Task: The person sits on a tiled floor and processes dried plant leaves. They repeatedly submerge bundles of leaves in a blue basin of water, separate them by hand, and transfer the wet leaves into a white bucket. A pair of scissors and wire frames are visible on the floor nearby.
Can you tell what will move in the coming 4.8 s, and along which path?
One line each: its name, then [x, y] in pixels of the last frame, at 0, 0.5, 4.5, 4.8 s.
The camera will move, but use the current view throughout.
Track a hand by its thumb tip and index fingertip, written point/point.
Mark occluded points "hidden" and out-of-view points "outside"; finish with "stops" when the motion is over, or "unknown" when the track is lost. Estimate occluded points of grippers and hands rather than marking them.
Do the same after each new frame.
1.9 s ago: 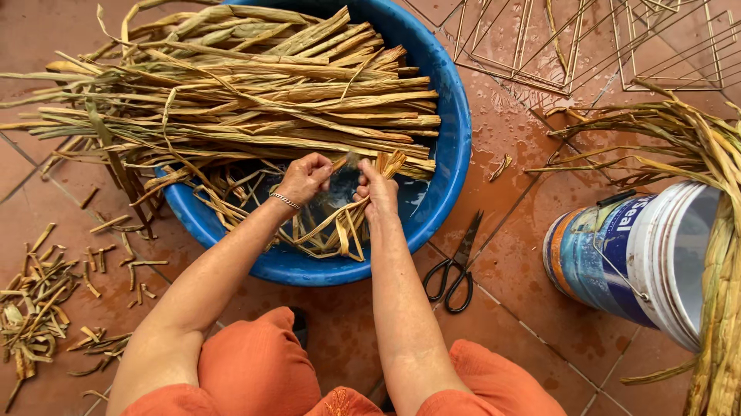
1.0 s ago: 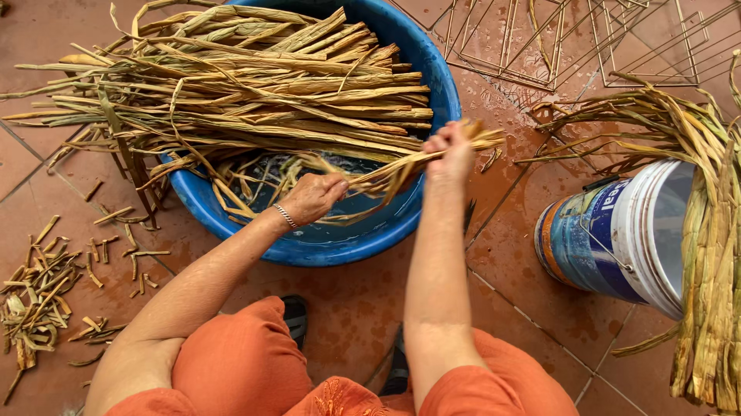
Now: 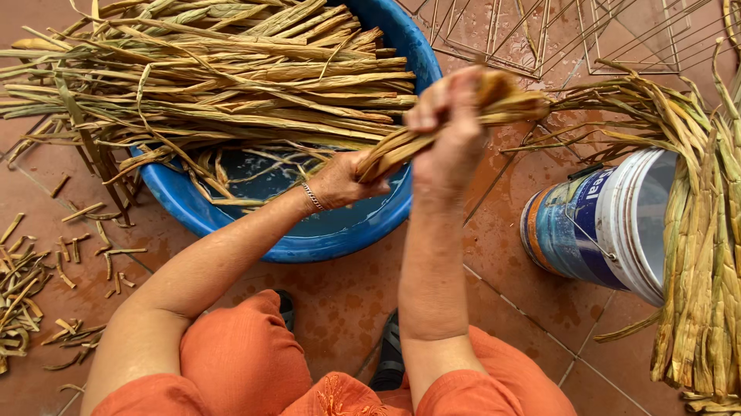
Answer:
bundle of wet dried stalks: [399, 144] [327, 138] [713, 194] [674, 182]
left hand: [388, 192]/[386, 172] [236, 148]/[235, 143] unknown
right hand: [475, 78]/[451, 98] [419, 101]/[416, 118] [638, 244]/[740, 213] [618, 211]/[722, 167]

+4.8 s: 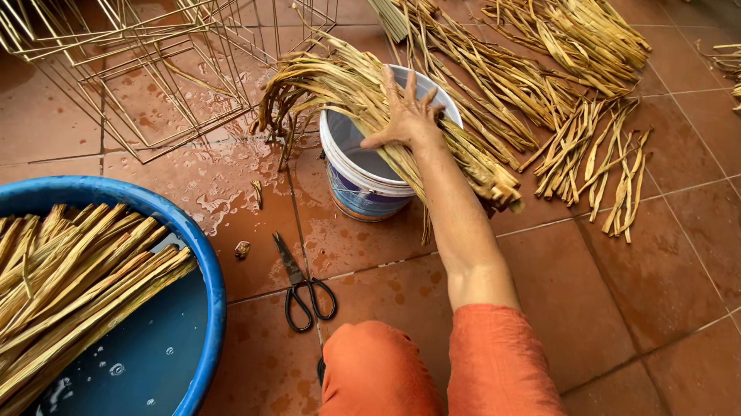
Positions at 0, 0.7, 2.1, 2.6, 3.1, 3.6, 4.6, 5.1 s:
bundle of wet dried stalks: [370, 102] [375, 97] [331, 91] stops
small bunch of long dried stalks: hidden hidden [171, 337] [179, 327] [187, 313] [181, 316] [189, 296] [182, 352]
right hand: [366, 148]/[389, 66] [375, 133]/[388, 64] [169, 314]/[173, 314] [173, 317]/[177, 312] [175, 280]/[183, 293] [172, 309]/[185, 302] [211, 188]/[221, 199] [194, 258]/[200, 262]

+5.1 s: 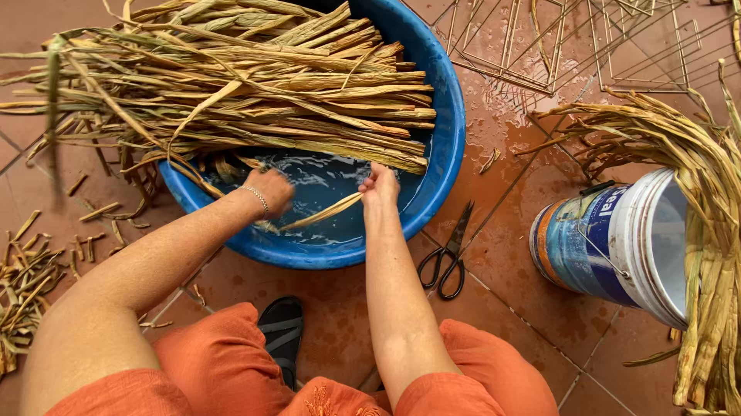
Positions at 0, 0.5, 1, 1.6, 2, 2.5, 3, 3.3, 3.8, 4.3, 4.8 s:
small bunch of long dried stalks: [318, 215] [323, 211] [330, 219] [326, 211] [349, 191] [339, 194] [336, 215] [330, 225] [332, 211] [324, 216] [320, 227]
left hand: [284, 203]/[283, 196] [280, 204]/[288, 194] [346, 162]/[345, 174] [362, 179]/[355, 187] [311, 205]/[301, 209] [285, 199]/[283, 180] [307, 236]/[304, 225] [311, 178]/[318, 164] [345, 167]/[341, 171] [355, 176]/[350, 181] [298, 188]/[301, 185]
right hand: [378, 163]/[380, 169] [387, 164]/[385, 168] [353, 151]/[355, 153] [396, 146]/[388, 155] [503, 145]/[492, 149] [448, 132]/[430, 139] [389, 156]/[390, 168] [365, 154]/[374, 158] [368, 139]/[367, 137] [369, 152]/[365, 159] [376, 164]/[376, 168]

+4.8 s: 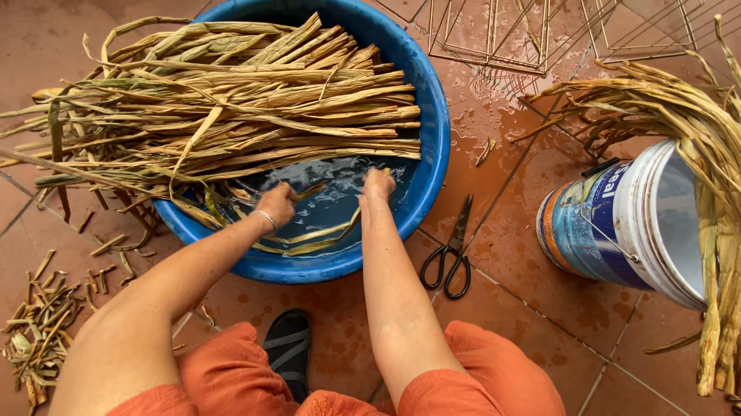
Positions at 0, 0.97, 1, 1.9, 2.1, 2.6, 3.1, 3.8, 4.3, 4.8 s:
small bunch of long dried stalks: [318, 237] [338, 191] [337, 191] [326, 197] [329, 202] [322, 230] [322, 239] [318, 241] [321, 238] [321, 226]
left hand: [292, 201]/[295, 197] [301, 207]/[297, 213] [296, 207]/[291, 212] [280, 214]/[280, 197] [284, 227]/[297, 197] [305, 179]/[300, 162] [310, 187]/[311, 192] [322, 187]/[323, 190] [338, 181]/[336, 196] [336, 195]/[332, 208]
right hand: [368, 166]/[369, 170] [448, 128]/[444, 131] [459, 128]/[454, 130] [398, 146]/[396, 158] [394, 149]/[391, 158] [349, 159]/[358, 163] [339, 170]/[342, 170] [328, 166]/[337, 170] [341, 161]/[340, 172] [368, 159]/[357, 168]

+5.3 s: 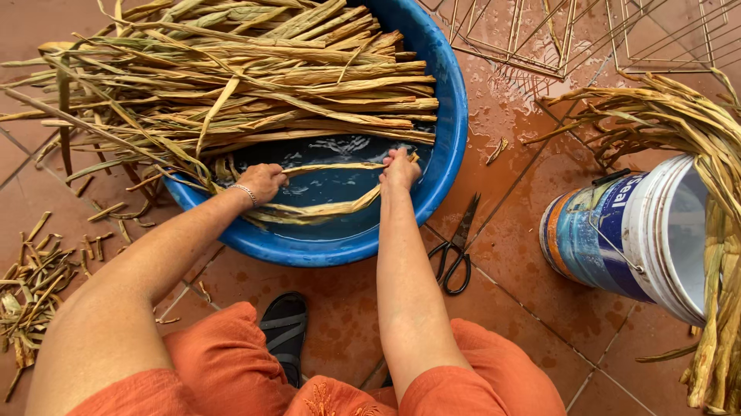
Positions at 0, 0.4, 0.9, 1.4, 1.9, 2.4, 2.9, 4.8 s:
small bunch of long dried stalks: [326, 209] [326, 206] [328, 192] [335, 188] [339, 185] [339, 185] [327, 196] [329, 208]
left hand: [286, 175]/[286, 182] [313, 196]/[305, 200] [265, 193]/[277, 187] [342, 153]/[336, 116] [351, 148]/[353, 154] [363, 135]/[363, 150] [363, 144]/[352, 152] [315, 172]/[317, 141]
right hand: [403, 143]/[392, 151] [386, 151]/[372, 154] [420, 134]/[409, 145] [384, 125]/[391, 132] [378, 118]/[373, 115] [373, 120]/[364, 118] [376, 131]/[373, 137] [354, 165]/[348, 168]

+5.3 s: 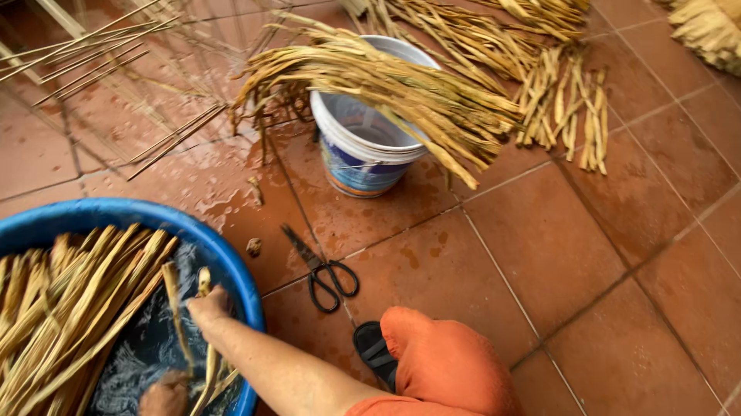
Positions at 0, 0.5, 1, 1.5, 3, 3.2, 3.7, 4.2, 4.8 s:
small bunch of long dried stalks: [211, 370] [213, 356] [214, 368] [223, 371] [186, 374] [194, 382] [207, 367] [168, 362] [185, 354]
left hand: [187, 367]/[175, 364] [191, 344]/[193, 350] [164, 394]/[153, 401] [182, 318]/[192, 319] outside outside [168, 376]/[156, 372] outside/[67, 413] outside/[160, 409]
right hand: [189, 303]/[202, 298] [212, 262]/[215, 272] [201, 277]/[205, 274] [178, 313]/[176, 316] [183, 261]/[195, 262] [182, 288]/[187, 283] [180, 289]/[180, 290] [184, 213]/[189, 224] [200, 217]/[196, 227]

